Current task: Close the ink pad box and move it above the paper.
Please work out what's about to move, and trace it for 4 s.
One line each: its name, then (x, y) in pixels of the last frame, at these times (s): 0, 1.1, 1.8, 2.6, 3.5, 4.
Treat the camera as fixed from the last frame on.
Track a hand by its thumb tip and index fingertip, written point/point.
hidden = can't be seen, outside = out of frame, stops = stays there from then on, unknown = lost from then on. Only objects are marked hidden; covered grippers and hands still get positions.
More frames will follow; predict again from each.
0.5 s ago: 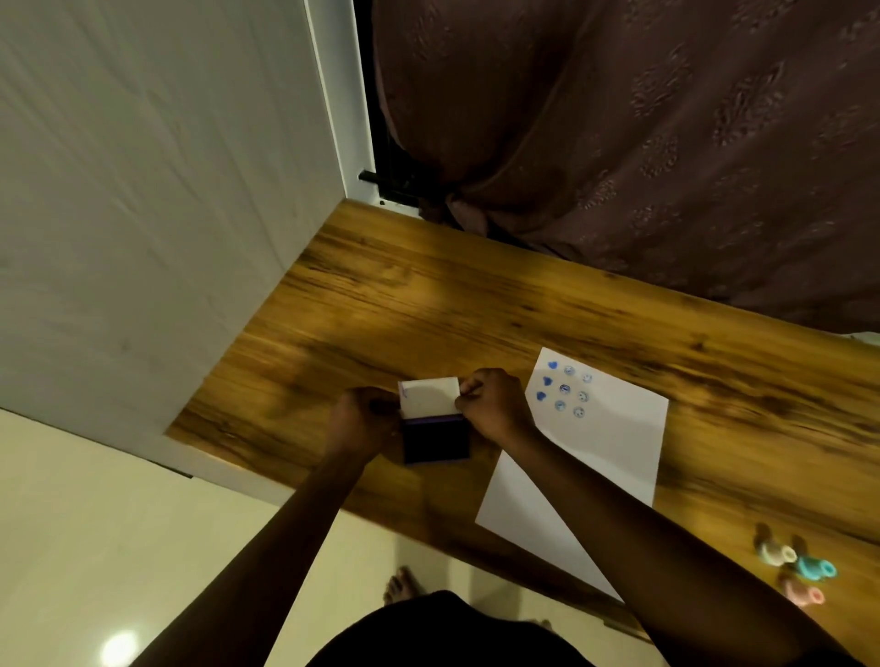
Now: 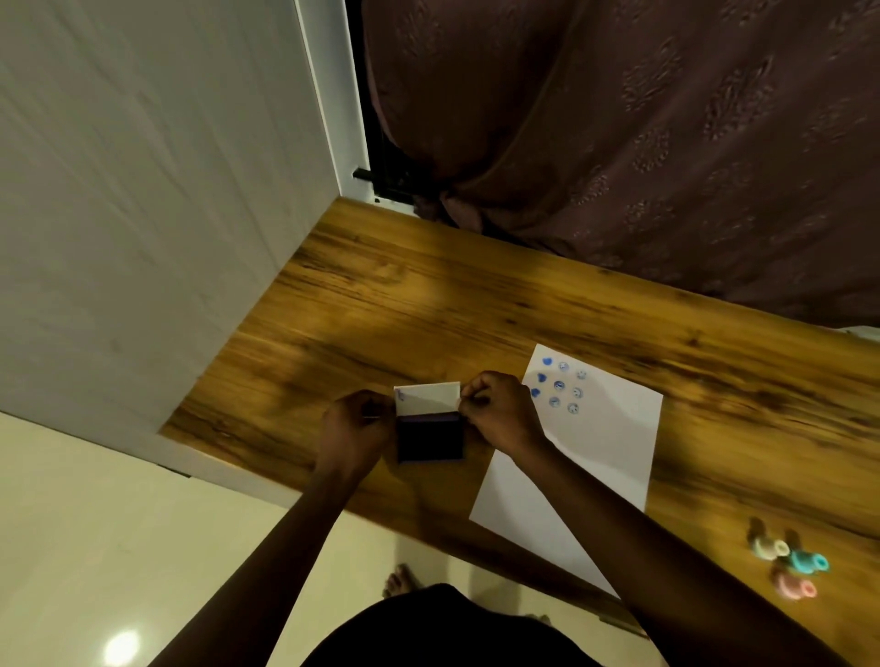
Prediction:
ink pad box with white lid: (429, 429) (429, 444) (426, 452) (465, 429) (732, 458) (741, 468)
left hand: (391, 415)/(398, 410) (399, 444)/(396, 418) (398, 452)/(396, 427) (438, 427)/(428, 406) (696, 448)/(690, 425) (707, 455)/(704, 439)
right hand: (460, 400)/(466, 396) (461, 457)/(455, 430) (454, 453)/(454, 438) (496, 436)/(497, 421) (781, 483)/(773, 465) (786, 488)/(780, 475)

